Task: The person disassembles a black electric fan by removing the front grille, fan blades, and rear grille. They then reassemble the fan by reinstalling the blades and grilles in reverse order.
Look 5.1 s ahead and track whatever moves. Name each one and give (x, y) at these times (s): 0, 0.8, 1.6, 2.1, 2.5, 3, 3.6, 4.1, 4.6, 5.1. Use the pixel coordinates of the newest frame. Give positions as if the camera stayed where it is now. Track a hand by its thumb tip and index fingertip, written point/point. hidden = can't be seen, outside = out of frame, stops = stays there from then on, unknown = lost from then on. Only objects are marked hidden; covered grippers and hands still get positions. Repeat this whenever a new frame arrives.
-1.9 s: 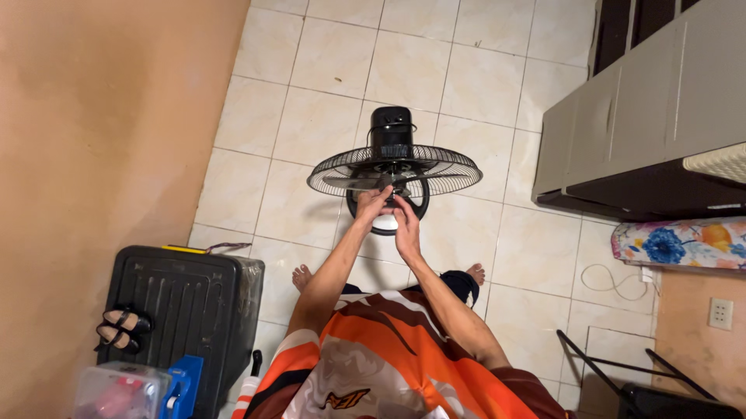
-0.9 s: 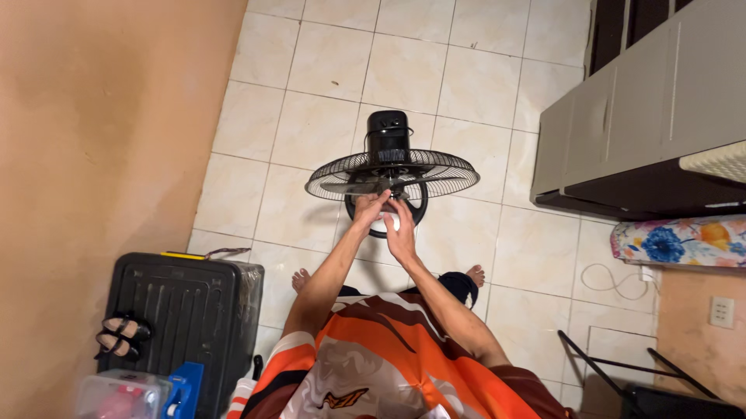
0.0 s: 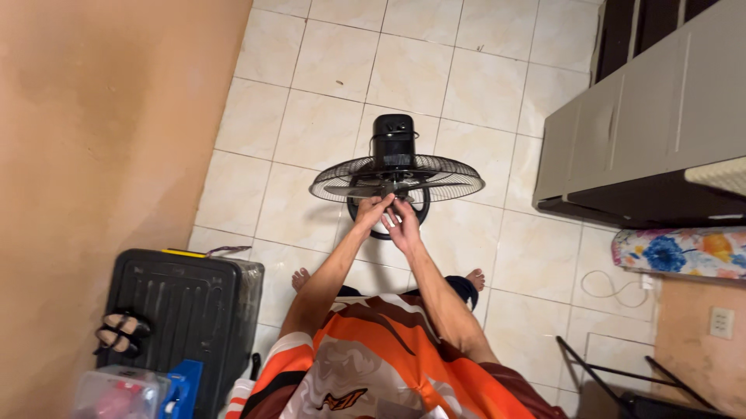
black fan blade locking cap: (395, 204) (395, 204) (395, 203) (395, 203) (393, 202) (390, 202) (391, 202) (395, 202) (395, 204) (360, 221)
left hand: (392, 194)/(390, 201) (393, 195)/(391, 202) (391, 195)/(390, 203) (390, 196)/(391, 207) (377, 189)/(382, 196) (384, 188)/(390, 197) (385, 190)/(385, 195) (392, 191)/(378, 186) (391, 194)/(377, 193) (461, 256)/(457, 257)
right hand: (401, 199)/(398, 197) (401, 202)/(401, 201) (403, 200)/(391, 202) (405, 198)/(387, 203) (401, 200)/(382, 204) (399, 200)/(384, 204) (376, 204)/(384, 210) (382, 200)/(384, 217) (382, 208)/(387, 220) (477, 259)/(478, 264)

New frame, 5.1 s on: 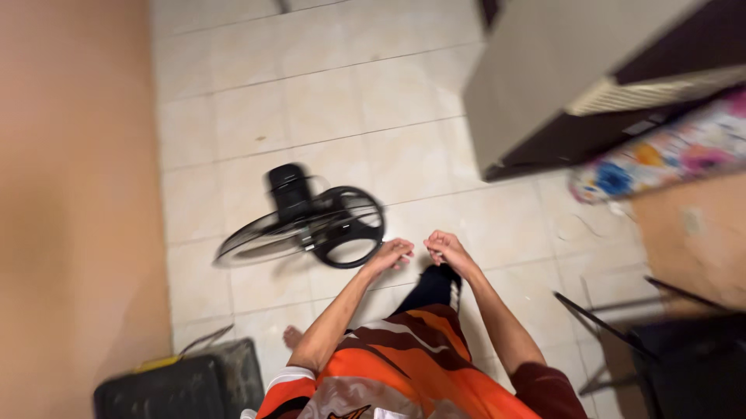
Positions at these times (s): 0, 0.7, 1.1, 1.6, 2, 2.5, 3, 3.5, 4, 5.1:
black wire front fan grille: hidden outside outside outside outside outside outside outside outside (257, 294)
left hand: (410, 246)/(410, 248) (577, 336)/(573, 335) outside outside outside outside outside outside (332, 410)/(355, 407) (187, 287)/(194, 278)
right hand: (424, 243)/(427, 248) (588, 393)/(586, 399) outside outside outside outside outside outside (460, 379)/(445, 372) (367, 241)/(362, 236)

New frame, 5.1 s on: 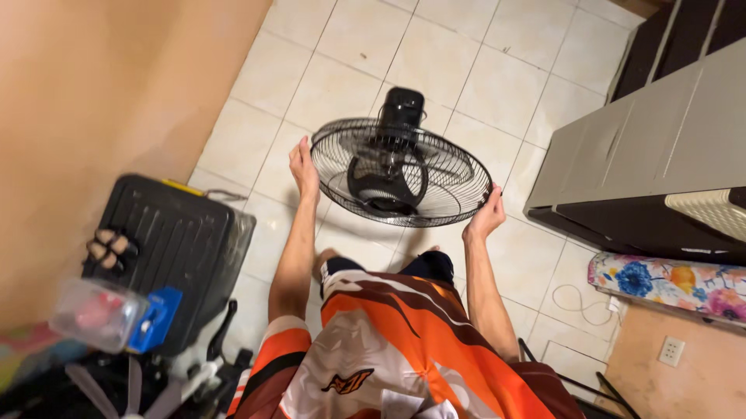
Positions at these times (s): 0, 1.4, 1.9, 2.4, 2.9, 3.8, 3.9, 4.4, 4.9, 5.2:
black wire front fan grille: (399, 180) (402, 145) (403, 148) (402, 151) (407, 149) (404, 148) stops
left hand: (302, 144)/(306, 140) (313, 114)/(326, 116) (315, 115)/(323, 114) (315, 121)/(320, 118) (315, 117)/(320, 113) (319, 112)/(324, 116) stops
right hand: (500, 191)/(490, 184) (498, 153)/(487, 149) (502, 156)/(490, 154) (500, 165)/(489, 160) (509, 160)/(499, 155) (498, 153)/(487, 151) (498, 154)/(486, 151) (497, 151)/(484, 149) (505, 150)/(495, 151) (426, 77)/(431, 71)

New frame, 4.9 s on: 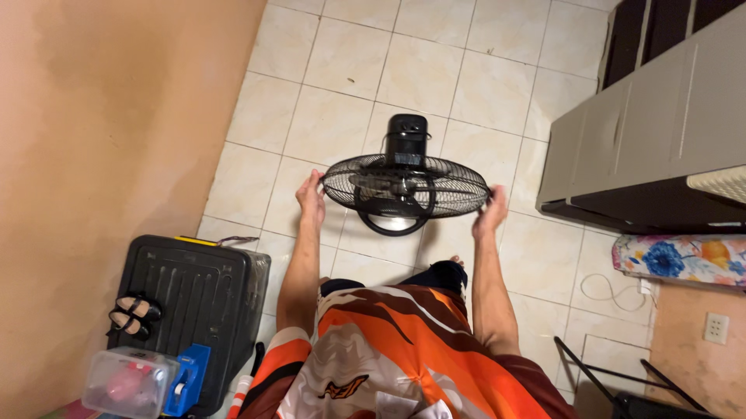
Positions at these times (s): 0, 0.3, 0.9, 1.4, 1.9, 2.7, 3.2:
black wire front fan grille: (403, 199) (401, 202) (406, 193) (406, 191) (410, 190) (401, 198) (385, 196)
left hand: (314, 168)/(321, 170) (313, 169)/(321, 171) (319, 170)/(326, 174) (320, 172)/(332, 174) (320, 171)/(339, 181) (384, 176)/(375, 138) (429, 212)/(472, 182)
right hand: (503, 187)/(493, 188) (419, 143)/(423, 137) (330, 181)/(333, 178) (331, 180)/(331, 175) (330, 182)/(331, 175) (437, 138)/(446, 124) (478, 183)/(483, 175)

